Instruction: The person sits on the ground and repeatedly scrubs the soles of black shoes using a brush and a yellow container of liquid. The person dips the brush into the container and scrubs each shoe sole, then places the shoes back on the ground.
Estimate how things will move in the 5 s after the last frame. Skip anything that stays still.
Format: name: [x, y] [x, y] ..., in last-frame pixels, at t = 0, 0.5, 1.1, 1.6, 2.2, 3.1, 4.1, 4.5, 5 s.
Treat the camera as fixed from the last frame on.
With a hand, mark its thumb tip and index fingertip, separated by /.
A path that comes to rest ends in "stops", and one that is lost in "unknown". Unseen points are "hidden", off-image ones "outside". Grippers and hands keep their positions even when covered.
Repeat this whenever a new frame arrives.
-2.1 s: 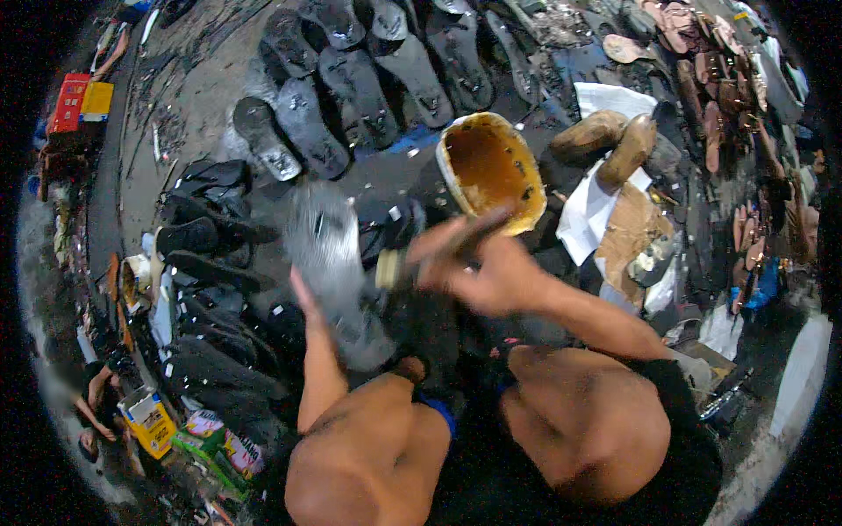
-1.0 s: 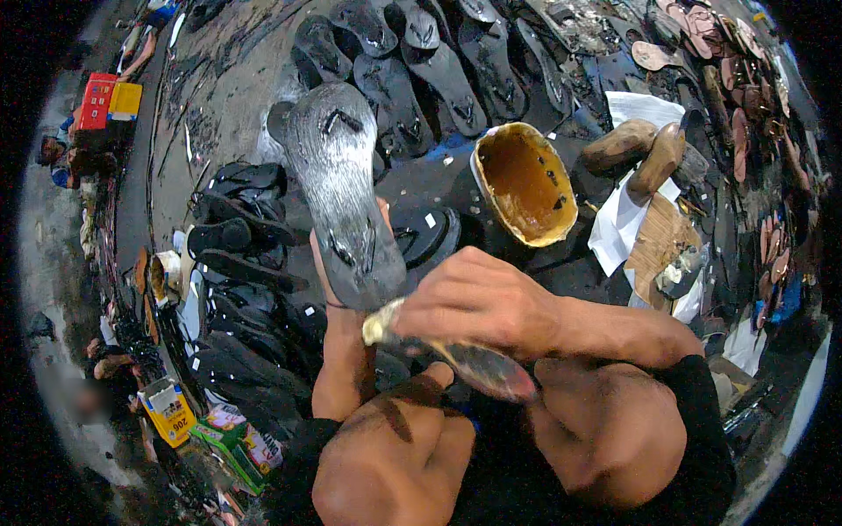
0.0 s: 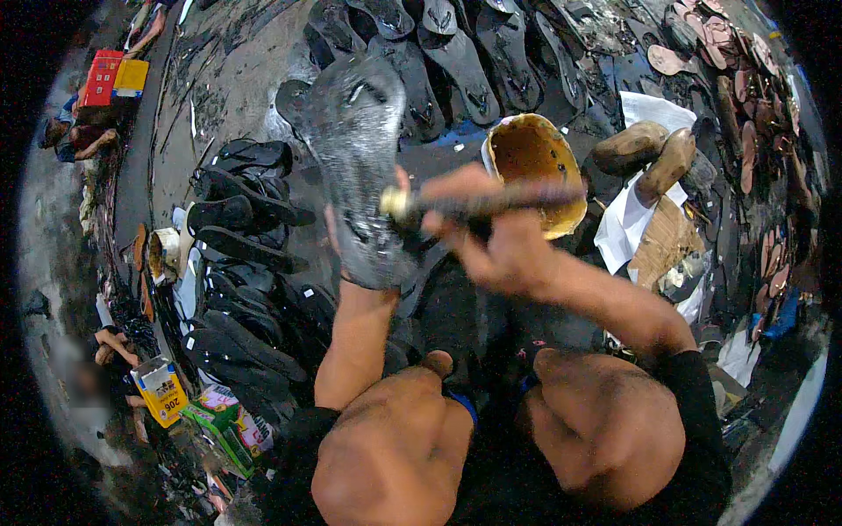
wooden-handled brush: [476, 200] [464, 248] [587, 153] [573, 205] [573, 231] [418, 204] [467, 161] [545, 161] [523, 188]
black flip-flop sandal: [360, 168] [349, 111] [355, 84] stops
black flip-flop sandal: [436, 226] [436, 226] [400, 251] [362, 263] [358, 263] [383, 260] [381, 218] [396, 276] [390, 188]
left hand: [344, 193]/[368, 172] [327, 126]/[342, 114] [380, 251]/[373, 238] [404, 264]/[391, 241] [369, 249]/[370, 221] [334, 198]/[374, 181] [324, 208]/[347, 180] [369, 281]/[400, 271] [367, 194]/[407, 184]
right hand: [426, 263]/[412, 241] [453, 281]/[445, 263] [553, 171]/[570, 166] [563, 218]/[586, 213] [558, 254]/[568, 241] [428, 244]/[399, 217] [449, 201]/[440, 178] [544, 165]/[548, 154] [483, 228]/[480, 200]

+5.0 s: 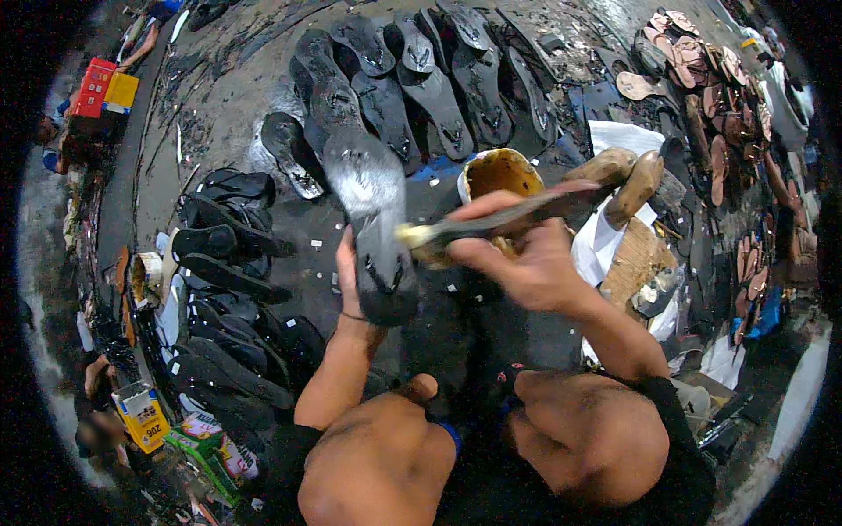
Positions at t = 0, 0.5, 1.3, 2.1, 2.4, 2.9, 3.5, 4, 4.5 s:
wooden-handled brush: [493, 221] [463, 229] [433, 258] [519, 251] [528, 194] [562, 263] [569, 246] [434, 248] [417, 306]
black flip-flop sandal: [372, 224] [363, 197] [364, 192] [388, 110] [403, 113] stops
black flip-flop sandal: hidden hidden hidden hidden [379, 309] [400, 313] [427, 288] [414, 294] [399, 267]
left hand: [350, 228]/[387, 219] [336, 204]/[369, 196] [341, 215]/[383, 200] [388, 125]/[384, 116] [381, 270]/[348, 252] [407, 342]/[382, 316] [457, 301]/[462, 261] [374, 234]/[404, 211] [352, 233]/[392, 208]
right hand: [458, 259]/[455, 233] [423, 294]/[403, 262] [429, 258]/[411, 246] [499, 264]/[497, 252] [519, 202]/[525, 190] [559, 261]/[572, 253] [541, 259]/[536, 256] [435, 277]/[416, 249] [415, 290]/[409, 268]

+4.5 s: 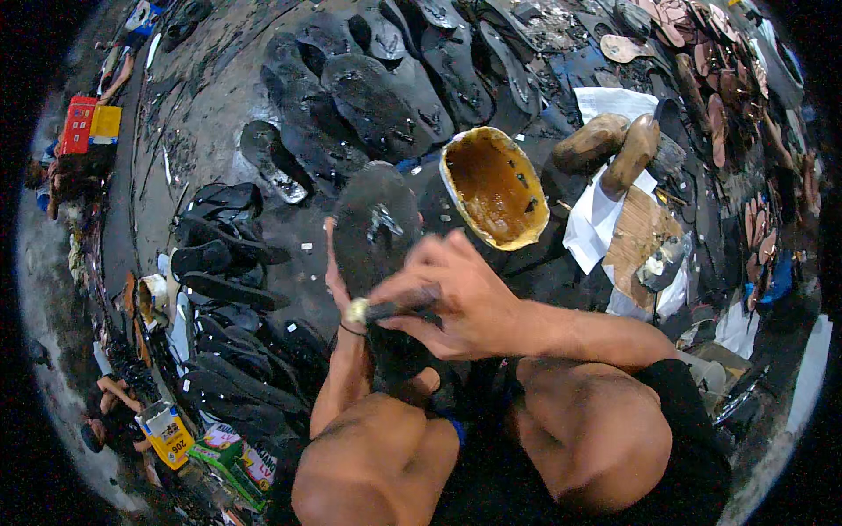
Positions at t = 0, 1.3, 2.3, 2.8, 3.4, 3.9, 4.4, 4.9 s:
wooden-handled brush: [397, 305] [545, 243] [410, 338] [489, 249] [545, 165] [572, 227] [545, 198] [431, 127]
black flip-flop sandal: [382, 263] [351, 271] [368, 184] [402, 87] [427, 67] stops
black flip-flop sandal: hidden hidden hidden [227, 279] [227, 279] [170, 267] [394, 260] [383, 264]
left hand: [330, 235]/[370, 203] [331, 267]/[356, 256] [329, 207]/[364, 194] [368, 97]/[387, 88] [292, 200]/[287, 191] [184, 265]/[183, 268] [415, 261]/[386, 236] [338, 248]/[376, 225]
right hand: [395, 288]/[384, 267] [526, 265]/[525, 244] [407, 320]/[372, 311] [471, 276]/[463, 253] [526, 175]/[533, 161] [560, 236]/[570, 227] [519, 211]/[511, 201] [419, 169]/[410, 147]

